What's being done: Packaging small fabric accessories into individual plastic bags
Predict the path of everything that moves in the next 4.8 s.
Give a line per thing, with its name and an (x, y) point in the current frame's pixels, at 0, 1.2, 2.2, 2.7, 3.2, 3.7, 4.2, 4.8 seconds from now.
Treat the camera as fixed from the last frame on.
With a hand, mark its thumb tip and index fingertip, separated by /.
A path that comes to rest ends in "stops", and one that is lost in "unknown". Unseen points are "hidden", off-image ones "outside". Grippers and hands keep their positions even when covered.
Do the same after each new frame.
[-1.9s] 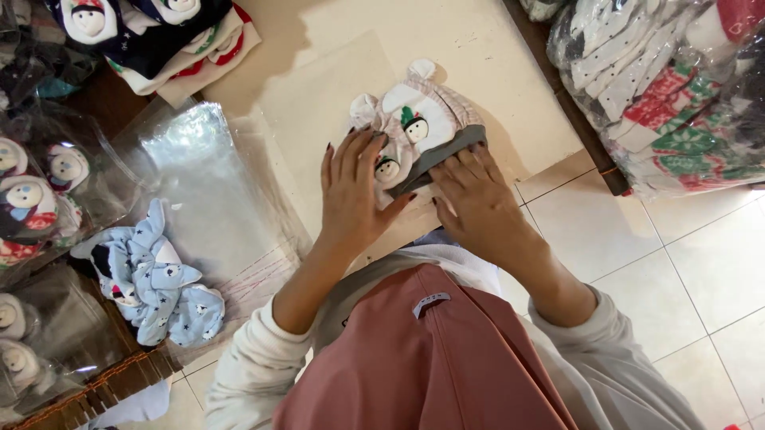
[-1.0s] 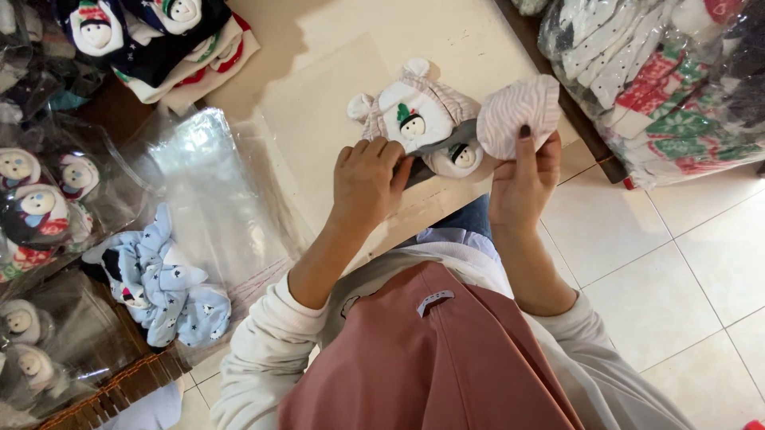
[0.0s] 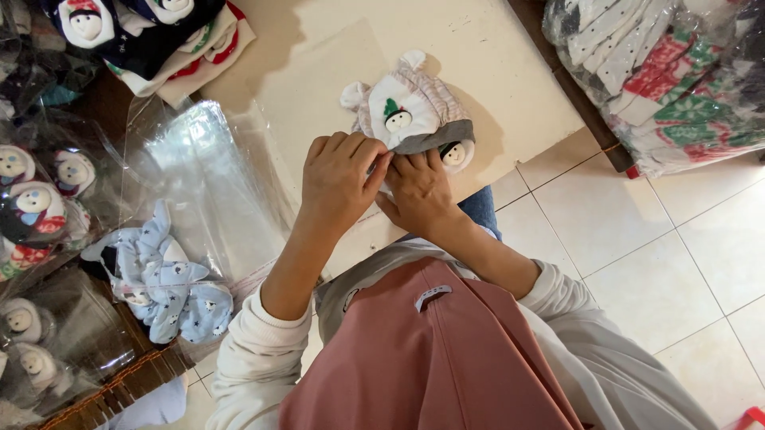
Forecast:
pink striped baby hat with ears: (406, 113) (411, 116) (502, 104) (534, 105) (547, 102) (564, 107) (498, 168) (416, 188)
clear plastic bag: (320, 90) (320, 90) (337, 162) (345, 147) (350, 141) (317, 77) (350, 110) (325, 91)
left hand: (388, 154)/(382, 153) (372, 178)/(390, 149) (384, 268)/(380, 231) (363, 190)/(361, 180) (355, 214)/(361, 207) (315, 154)/(333, 168) (342, 175)/(337, 137) (355, 180)/(310, 124)
right hand: (374, 195)/(384, 167) (439, 123)/(471, 109) (517, 136)/(532, 115) (548, 145)/(558, 127) (561, 136)/(571, 113) (574, 144)/(591, 121) (539, 211)/(530, 182) (442, 214)/(437, 183)

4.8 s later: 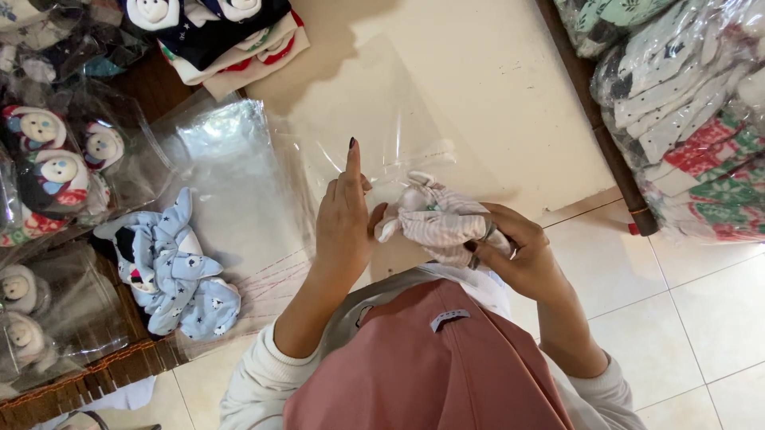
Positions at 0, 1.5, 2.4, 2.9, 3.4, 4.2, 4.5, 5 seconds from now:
pink striped baby hat with ears: (442, 221) (413, 170) (428, 184) (422, 181) (414, 171) (413, 149) (416, 150) (398, 119)
pink striped snowman bootie: (435, 208) (435, 208) (435, 208) (404, 235) (409, 228) (396, 207) (400, 203) (386, 170)
pink striped snowman bootie: hidden hidden (460, 234) (458, 229) (454, 204) (455, 193) (455, 188) (436, 156)
clear plastic bag: (371, 119) (386, 125) (418, 158) (420, 152) (414, 143) (408, 124) (411, 121) (399, 103)
left hand: (383, 204)/(354, 149) (410, 227)/(423, 197) (401, 250)/(391, 207) (376, 230)/(379, 205) (403, 245)/(379, 209) (371, 223)/(369, 208) (370, 218)/(364, 217) (349, 178)/(341, 183)
right hand: (466, 249)/(463, 218) (436, 212)/(439, 185) (471, 243)/(494, 199) (456, 242)/(468, 199) (458, 207)/(471, 205) (414, 216)/(424, 193) (480, 193)/(476, 177) (471, 132)/(464, 124)

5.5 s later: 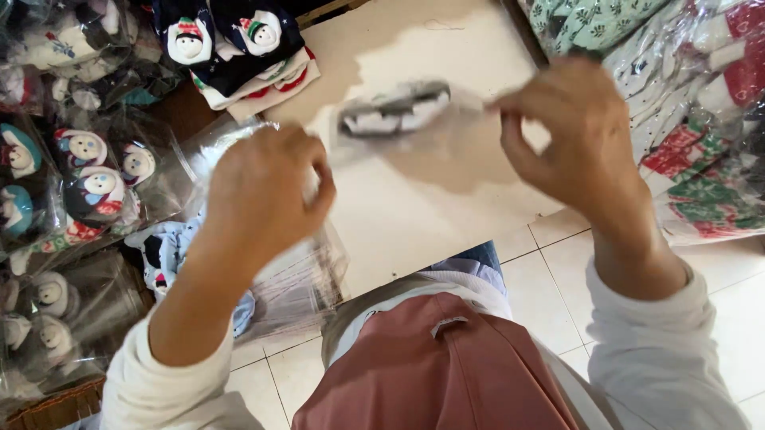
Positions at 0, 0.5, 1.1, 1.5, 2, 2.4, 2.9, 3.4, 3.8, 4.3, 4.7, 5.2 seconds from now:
pink striped baby hat with ears: (392, 105) (398, 133) (397, 127) (408, 142) (405, 150) (406, 130) (300, 151) outside outside hidden hidden hidden
pink striped snowman bootie: (371, 124) (386, 183) (382, 168) (388, 176) (400, 201) (407, 186) (313, 228) outside hidden hidden hidden hidden
pink striped snowman bootie: (424, 112) (434, 170) (432, 156) (441, 168) (447, 183) (455, 169) (358, 194) outside hidden hidden hidden hidden
clear plastic bag: (400, 119) (405, 169) (405, 156) (413, 156) (412, 161) (409, 141) (296, 158) outside outside hidden hidden hidden
navy snowman bootie: (259, 29) (259, 29) (259, 29) (259, 29) (259, 29) (259, 29) (259, 29) (259, 29) (259, 29) (259, 29) (259, 29) outside
left hand: (323, 171)/(313, 176) (352, 213)/(355, 209) (348, 197)/(348, 195) (348, 208)/(348, 200) (360, 196)/(345, 179) (370, 173)/(367, 166) (270, 216)/(260, 199) outside outside outside (291, 238)/(277, 198) (315, 241)/(290, 209)
right hand: (508, 105)/(491, 112) (470, 173)/(469, 179) (479, 164)/(477, 160) (485, 177)/(486, 175) (473, 159)/(474, 139) (475, 147)/(477, 114) (402, 174)/(396, 136) (404, 167)/(393, 157) (438, 167)/(428, 159) (431, 164)/(421, 156) (413, 175)/(403, 169) (258, 86)/(218, 28)

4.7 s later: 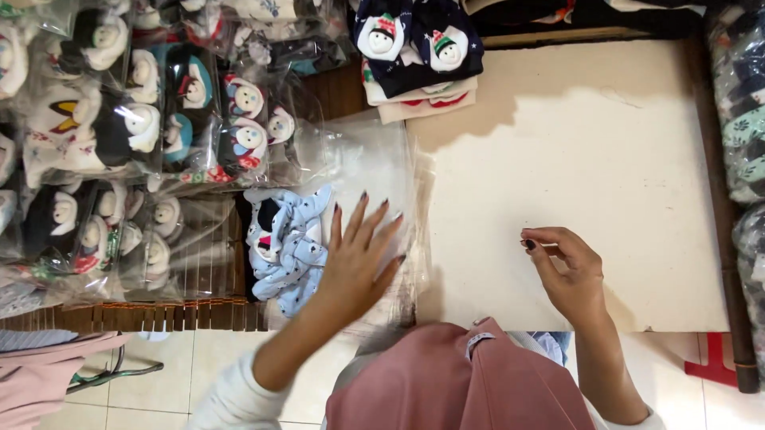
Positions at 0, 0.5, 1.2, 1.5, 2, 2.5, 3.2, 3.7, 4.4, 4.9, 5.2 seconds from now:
navy baby hat with white ears: (418, 74) (418, 74) outside (583, 85) (533, 237) (532, 239) (544, 228) (539, 228) (541, 228) (546, 222) (561, 232)
navy snowman bootie: (380, 33) (380, 33) (438, 126) (460, 161) (502, 230) (494, 218) (503, 203) (493, 215) (489, 219) (489, 211) (499, 200)
navy snowman bootie: (446, 44) (441, 42) (498, 139) (520, 176) (561, 246) (582, 241) (558, 249) (565, 256) (577, 269) (591, 277) (591, 277)
left hand: (399, 257)/(404, 218) (413, 265)/(403, 229) (411, 262)/(403, 226) (410, 260)/(403, 224) (415, 271)/(421, 239) (507, 283)/(520, 242) (532, 230)/(532, 228) (527, 262)/(532, 248) (504, 269)/(498, 249) (480, 262)/(481, 245) (495, 257)/(490, 243)
right hand: (532, 244)/(525, 235) (429, 118)/(425, 65) (497, 8)/outside (623, 82)/(627, 62) (526, 274)/(538, 242) (594, 255)/(589, 248) (529, 277)/(519, 260) (541, 283)/(541, 266) (536, 296)/(532, 278) (485, 260)/(479, 223) (496, 230)/(498, 202)

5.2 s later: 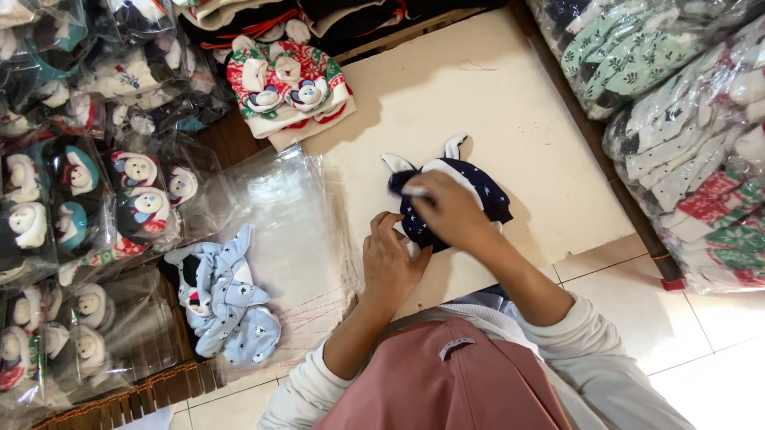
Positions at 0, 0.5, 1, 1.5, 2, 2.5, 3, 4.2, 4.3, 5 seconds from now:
navy baby hat with white ears: (466, 197) (440, 195) (449, 194) (445, 198) (435, 200) (429, 203) (435, 206) stops
navy snowman bootie: (408, 184) (512, 203) (448, 231) (433, 240) (415, 251) (427, 247) (417, 251) stops
navy snowman bootie: (479, 233) (479, 233) (479, 233) (479, 233) (479, 233) (456, 243) (458, 237) (467, 248) stops
clear plastic bag: hidden hidden hidden hidden hidden hidden hidden (288, 236) (297, 239) (387, 210)
left hand: (419, 239)/(408, 227) (428, 233)/(420, 229) (432, 220)/(424, 227) (424, 223)/(415, 235) (404, 243)/(393, 237) (419, 252)/(424, 245) (360, 266)/(340, 238) (320, 273)/(315, 265) (336, 268)/(333, 262) (354, 286)/(347, 263)
right hand: (415, 213)/(407, 186) (470, 244)/(480, 234) (439, 247)/(442, 244) (427, 244)/(430, 246) (414, 260)/(411, 254) (459, 252)/(458, 243) (470, 253)/(470, 248) (383, 241)/(377, 238) (373, 250)/(365, 231) (398, 220)/(378, 201)

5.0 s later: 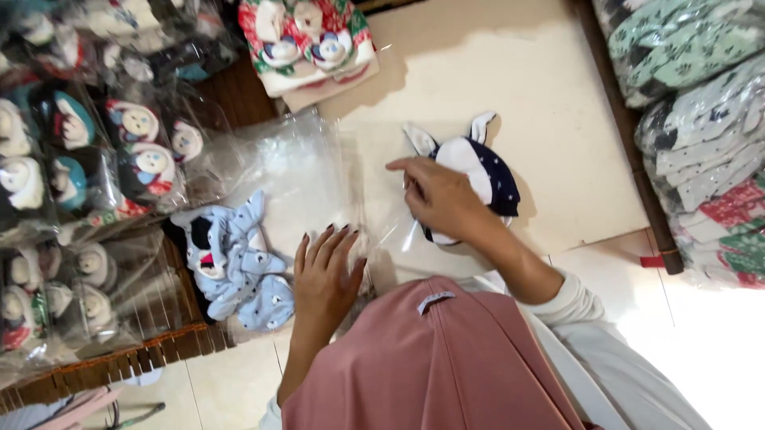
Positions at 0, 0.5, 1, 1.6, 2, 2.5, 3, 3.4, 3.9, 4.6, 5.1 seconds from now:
navy baby hat with white ears: (472, 177) (450, 178) (465, 180) (485, 154) (517, 163) (477, 217) (428, 208) (435, 198) (417, 172) (427, 180) (469, 199)
navy snowman bootie: (442, 236) (442, 236) (473, 232) hidden hidden hidden hidden hidden hidden hidden hidden
clear plastic bag: (400, 179) (386, 172) (378, 158) (396, 162) (395, 166) (402, 128) (399, 120) (387, 133) (394, 133) (394, 128) (366, 154)
left hand: (362, 258)/(355, 234) (386, 254)/(370, 229) (381, 241)/(378, 221) (385, 235)/(383, 223) (365, 223)/(373, 210) (403, 195)/(383, 137) (387, 179)/(389, 139) (407, 180)/(421, 160) (426, 215)/(441, 193) (409, 192)/(428, 177) (345, 193)/(349, 161)
right hand: (412, 191)/(390, 169) (485, 183)/(521, 172) (487, 181)/(508, 150) (475, 192)/(484, 153) (541, 191)/(543, 159) (499, 231)/(484, 207) (451, 229)/(439, 194) (449, 208)/(438, 180) (425, 202)/(431, 172) (437, 209)/(431, 185) (502, 219)/(486, 186)

